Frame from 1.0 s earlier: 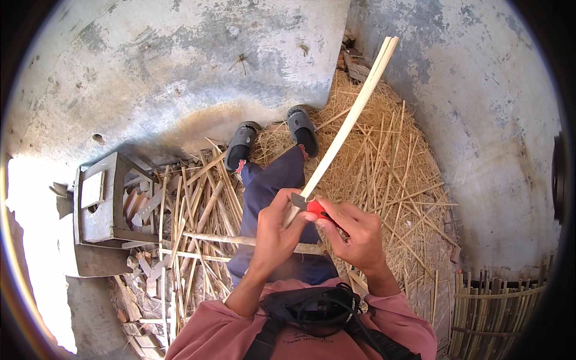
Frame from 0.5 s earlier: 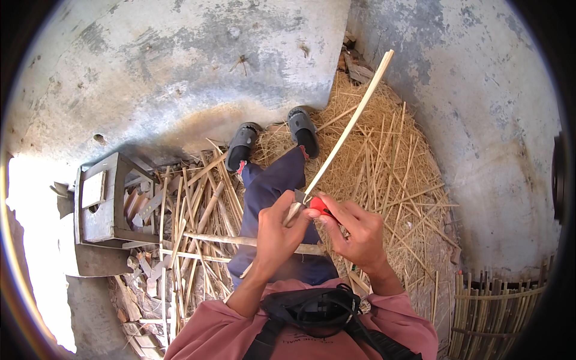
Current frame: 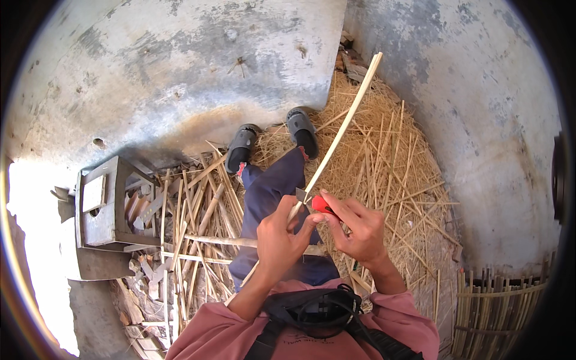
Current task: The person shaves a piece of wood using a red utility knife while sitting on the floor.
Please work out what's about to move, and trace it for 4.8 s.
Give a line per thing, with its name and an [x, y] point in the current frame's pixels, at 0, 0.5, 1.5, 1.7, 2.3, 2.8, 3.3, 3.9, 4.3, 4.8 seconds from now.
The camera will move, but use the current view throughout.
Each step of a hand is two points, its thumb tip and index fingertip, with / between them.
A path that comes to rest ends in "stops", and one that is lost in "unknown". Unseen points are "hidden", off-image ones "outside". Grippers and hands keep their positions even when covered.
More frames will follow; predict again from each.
long flat bamboo strip: [322, 167] [313, 185] [304, 211] [301, 214] [289, 180] [306, 146] [317, 145] [318, 143] [314, 148] [310, 157]
red utility knife: [321, 206] [347, 179] [374, 139] [405, 121] [372, 167] [312, 215] stops
left hand: [322, 213]/[299, 210] [302, 217]/[294, 218] [291, 230]/[288, 233] [283, 236]/[282, 243] [289, 224]/[279, 205] [311, 220]/[288, 187] [305, 214]/[303, 187] [303, 212]/[304, 195] [301, 209]/[307, 201] [300, 205]/[306, 198]
right hand: [328, 211]/[327, 188] [344, 187]/[345, 164] [373, 144]/[376, 128] [402, 126]/[403, 117] [368, 171]/[365, 164] [305, 224]/[310, 206] [304, 224]/[309, 206] [307, 224]/[313, 206] [307, 221]/[313, 204] [307, 218]/[314, 201]

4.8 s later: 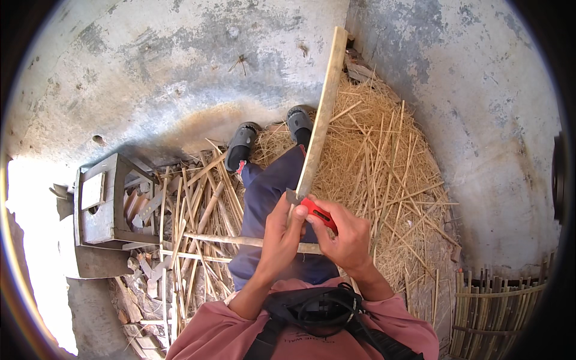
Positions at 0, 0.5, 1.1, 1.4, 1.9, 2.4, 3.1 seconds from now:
long flat bamboo strip: [313, 155] [304, 151] [313, 164] [313, 171] [321, 192] [299, 173] [320, 191]
red utility knife: [314, 211] [315, 209] [314, 204] [317, 200] [383, 147] [348, 196] [352, 174]
left hand: [303, 204]/[309, 197] [305, 205]/[301, 200] [305, 201]/[299, 193] [308, 199]/[299, 195] [310, 231]/[297, 231] [306, 222]/[298, 209] [315, 239]/[303, 222]
right hand: [310, 216]/[317, 200] [310, 217]/[315, 197] [311, 212]/[317, 192] [314, 208]/[319, 191] [380, 152]/[381, 142] [343, 201]/[347, 187] [343, 178]/[349, 166]

